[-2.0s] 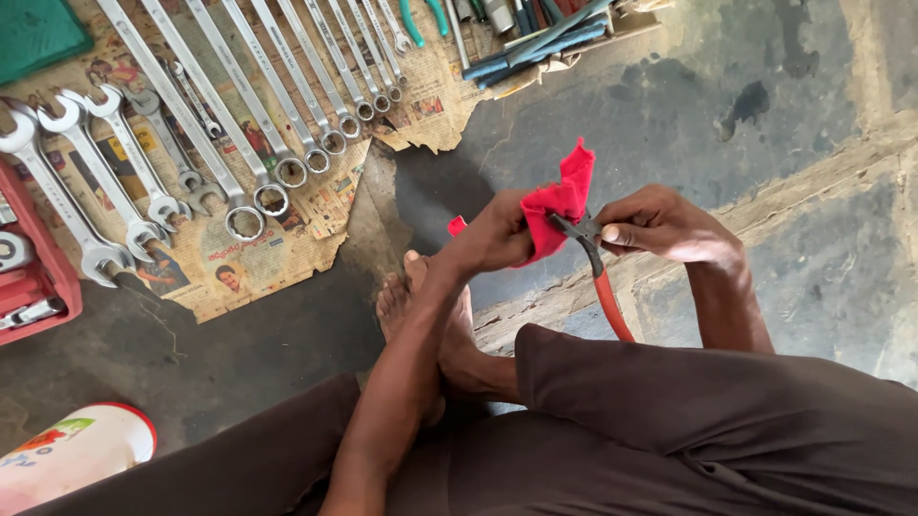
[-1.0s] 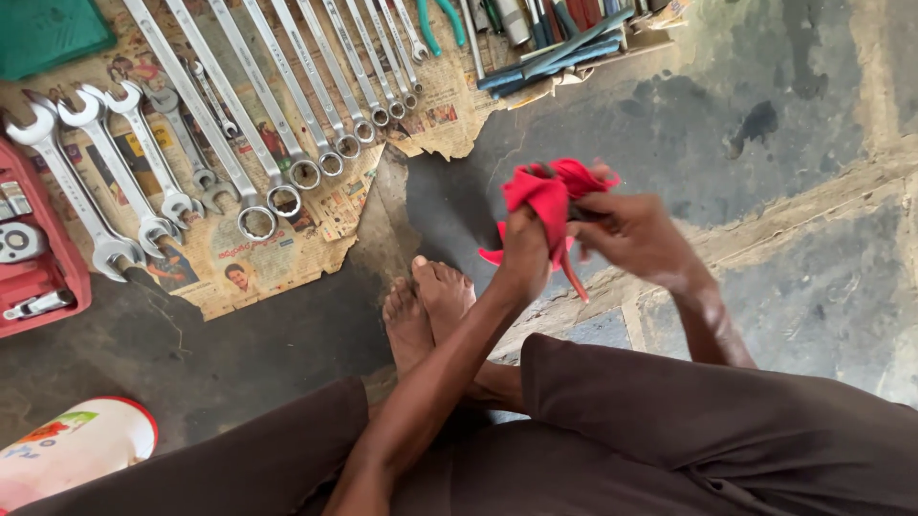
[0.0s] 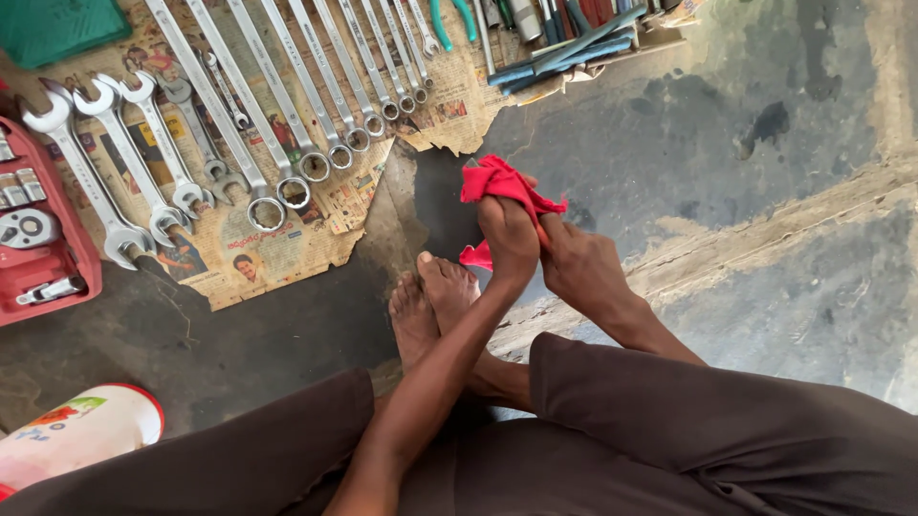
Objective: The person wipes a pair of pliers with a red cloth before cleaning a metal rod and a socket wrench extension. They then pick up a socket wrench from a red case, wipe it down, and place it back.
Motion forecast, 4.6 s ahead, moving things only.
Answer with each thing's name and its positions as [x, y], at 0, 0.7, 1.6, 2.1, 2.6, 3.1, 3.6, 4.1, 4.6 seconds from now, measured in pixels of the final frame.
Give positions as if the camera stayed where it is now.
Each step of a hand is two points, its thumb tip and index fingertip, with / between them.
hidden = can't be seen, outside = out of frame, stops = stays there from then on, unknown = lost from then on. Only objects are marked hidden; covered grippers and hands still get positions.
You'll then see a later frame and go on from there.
red cloth: [502, 186] [521, 179] [541, 205] [547, 193] [534, 200] [554, 259] [510, 239] [501, 220] [501, 220]
red-handled pliers: [536, 222] [546, 208] [555, 180] [586, 168] [590, 201] [677, 154] [554, 78] outside outside
left hand: [504, 180]/[526, 184] [507, 170]/[522, 161] [537, 194]/[556, 209] [565, 201]/[575, 200] [557, 205]/[561, 215] [595, 251]/[586, 265] [527, 229]/[522, 250] [507, 205]/[514, 218] [501, 201]/[509, 208]
right hand: [544, 246]/[546, 230] [553, 231]/[568, 204] [566, 204]/[559, 220] [594, 194]/[589, 191] [583, 205]/[563, 194] [690, 155]/[665, 153] [539, 91]/[559, 85] [428, 7]/[438, 4] outside

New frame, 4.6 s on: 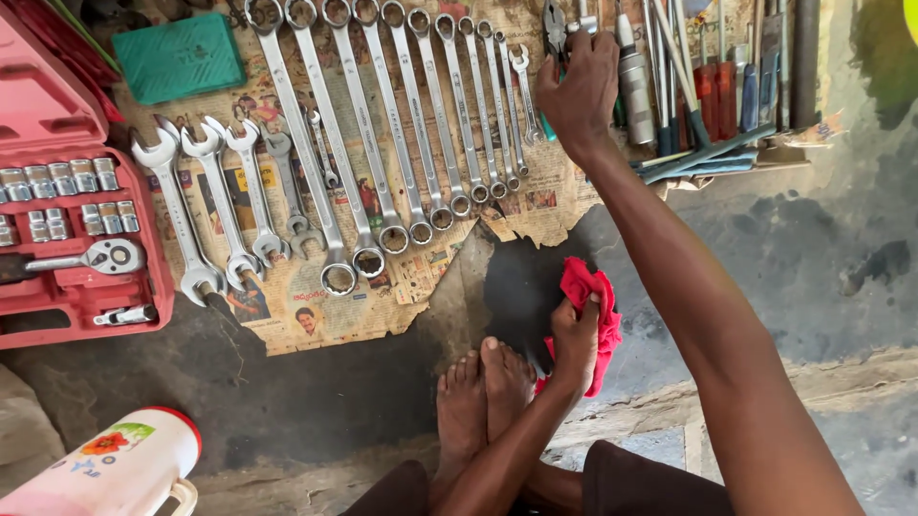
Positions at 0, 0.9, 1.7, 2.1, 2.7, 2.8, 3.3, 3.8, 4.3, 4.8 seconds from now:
red cloth: [591, 312] [591, 312] [620, 315] [622, 306] [653, 307] [656, 305] [718, 291] [651, 317] [647, 360] [611, 344]
red-handled pliers: [556, 43] [557, 42] [557, 93] stops
left hand: [595, 293]/[602, 302] [593, 291]/[601, 298] [609, 296]/[621, 294] [620, 312]/[646, 267] [618, 308]/[609, 294] [624, 324]/[616, 306] [650, 344]/[674, 324] [669, 354]/[681, 327] [638, 409]/[655, 375] [599, 391]/[609, 350]
right hand: [551, 59]/[569, 55] [548, 51]/[567, 51] [624, 115]/[646, 101] [654, 350]/[675, 317] [736, 305]/[707, 305] [736, 307]/[709, 296] [756, 320]/[749, 299] [792, 314]/[789, 305] [620, 239]/[612, 191] [590, 159]/[602, 157]

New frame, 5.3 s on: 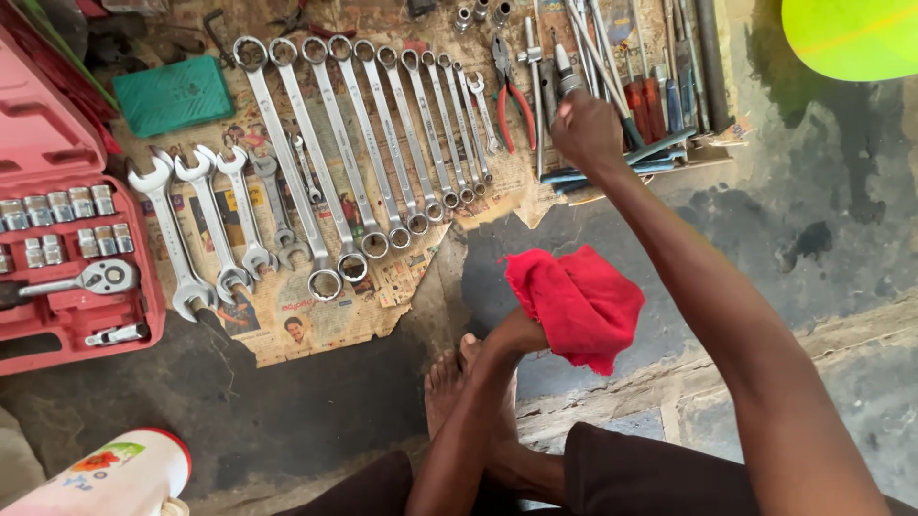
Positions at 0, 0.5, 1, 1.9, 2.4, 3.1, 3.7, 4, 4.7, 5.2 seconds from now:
red cloth: [578, 305] [568, 310] [567, 313] [579, 310] [530, 274] [529, 257] [536, 262] [533, 248] [568, 279] [584, 274]
steel sliding T-handle bar: [536, 97] [540, 105] [547, 90] [675, 443] [600, 397] [605, 401] [637, 359] [631, 346] [670, 411] [645, 379]
left hand: [579, 333]/[580, 300] [565, 348]/[569, 301] [559, 349]/[564, 303] [626, 296]/[639, 286] [550, 263]/[553, 248] [531, 257]/[537, 232] [580, 290]/[583, 258] [573, 257]/[563, 235] [605, 317]/[604, 279] [617, 343]/[623, 303]
right hand: [562, 118]/[564, 117] [540, 66]/[534, 38] [551, 45]/[553, 27] [642, 314]/[644, 284] [588, 349]/[581, 320] [585, 330]/[592, 289] [620, 318]/[615, 264] [610, 324]/[607, 293] [641, 333]/[643, 291] [623, 340]/[620, 283]

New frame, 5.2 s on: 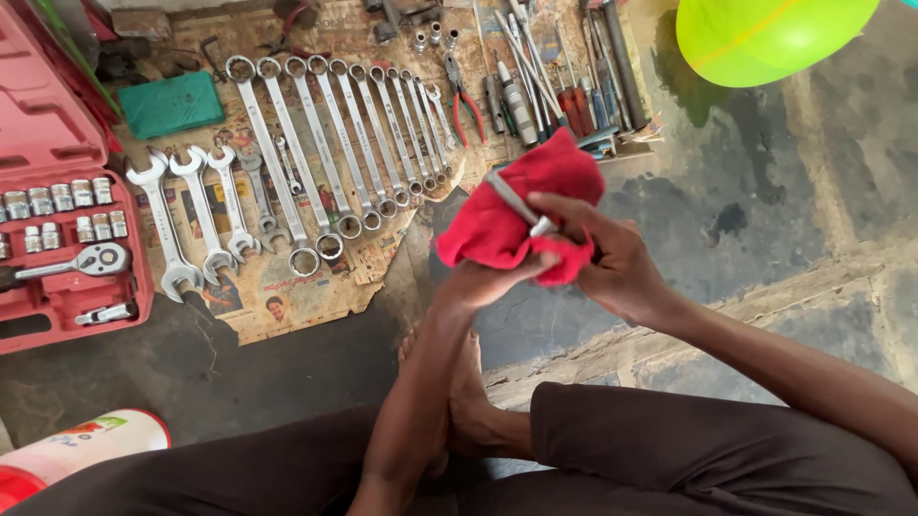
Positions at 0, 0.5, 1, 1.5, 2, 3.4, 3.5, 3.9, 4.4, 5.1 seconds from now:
red cloth: [519, 212] [486, 215] [501, 213] [500, 238] [538, 276] [495, 236] [495, 231] [484, 229] [496, 229] [493, 229]
steel sliding T-handle bar: [552, 236] [544, 240] [568, 219] [568, 224] [570, 229] [568, 248] [570, 252] [562, 253] [571, 253] [585, 259]
left hand: [552, 264]/[556, 237] [522, 203]/[529, 196] [548, 215]/[547, 193] [546, 223]/[556, 227] [532, 221]/[551, 219] [553, 233]/[556, 228] [554, 238]/[553, 233] [545, 237]/[545, 228] [552, 254]/[547, 237] [516, 250]/[514, 240]
right hand: [549, 245]/[538, 193] [543, 251]/[549, 177] [566, 224]/[559, 161] [567, 225]/[557, 191] [570, 235]/[564, 200] [568, 210]/[557, 207] [567, 210]/[557, 210] [553, 222]/[557, 214] [560, 207]/[560, 217] [556, 207]/[560, 249]

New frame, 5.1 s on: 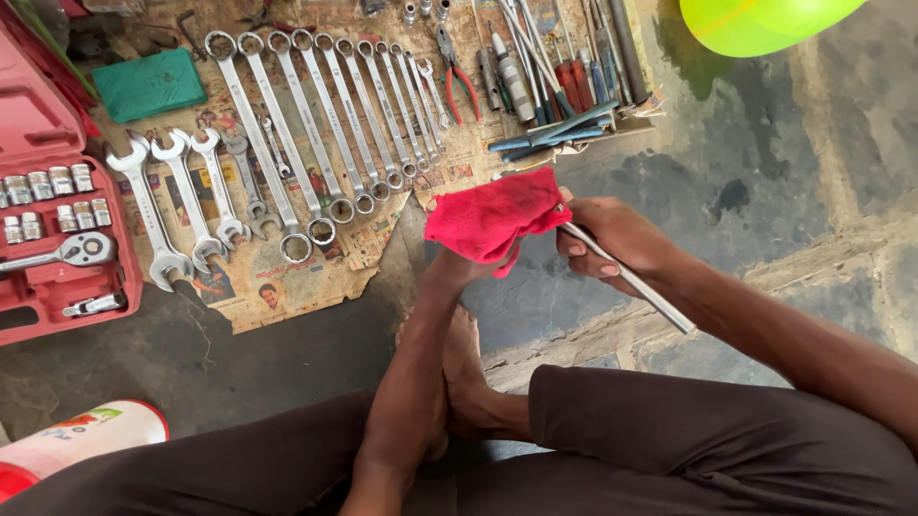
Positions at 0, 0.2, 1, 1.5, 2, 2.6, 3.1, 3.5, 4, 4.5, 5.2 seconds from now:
red cloth: [496, 215] [505, 214] [509, 201] [505, 195] [468, 174] [506, 234] [511, 205] [499, 202] [529, 232] [534, 216] [538, 217]
steel sliding T-handle bar: [591, 245] [594, 251] [593, 243] [591, 241] [585, 239] [598, 220] [568, 199] [533, 212] [549, 222] [559, 219] [574, 199]
left hand: [519, 237]/[518, 226] [520, 237]/[521, 222] [547, 227]/[536, 196] [542, 221]/[535, 197] [505, 199]/[495, 169] [553, 239]/[550, 214] [527, 210]/[551, 187] [538, 201]/[538, 167] [528, 196]/[556, 188] [565, 222]/[565, 208] [518, 209]/[546, 198]
right hand: [563, 192]/[566, 236] [561, 201]/[554, 244] [573, 181]/[561, 224] [574, 189]/[563, 229] [575, 195]/[556, 229] [602, 167]/[569, 199] [578, 186]/[569, 155] [558, 212]/[542, 171] [557, 197]/[542, 180] [571, 187]/[574, 172] [576, 168]/[582, 162]

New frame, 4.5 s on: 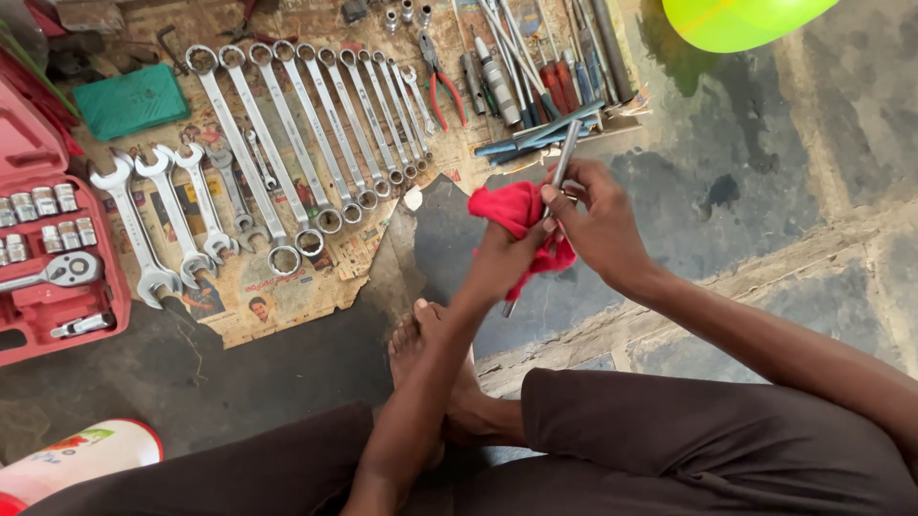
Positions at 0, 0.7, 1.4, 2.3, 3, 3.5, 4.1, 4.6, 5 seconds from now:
red cloth: [519, 218] [522, 219] [524, 222] [536, 234] [539, 236] [538, 271] [532, 249] [479, 201] [470, 197]
steel sliding T-handle bar: [544, 219] [557, 199] [562, 195] [584, 175] [578, 183] [606, 160] [542, 233] [492, 202] [513, 181]
left hand: [550, 222]/[550, 209] [502, 212]/[529, 199] [488, 211]/[534, 197] [555, 241]/[551, 232] [567, 232]/[560, 228] [544, 222]/[557, 234] [498, 198]/[537, 196] [435, 184]/[478, 149] [463, 202]/[475, 128]
right hand: [552, 188]/[555, 172] [557, 169]/[562, 162] [556, 169]/[565, 160] [596, 133]/[596, 135] [591, 141]/[581, 146] [638, 99]/[627, 104] [537, 192]/[531, 178] [514, 259]/[515, 228] [543, 223]/[546, 190]

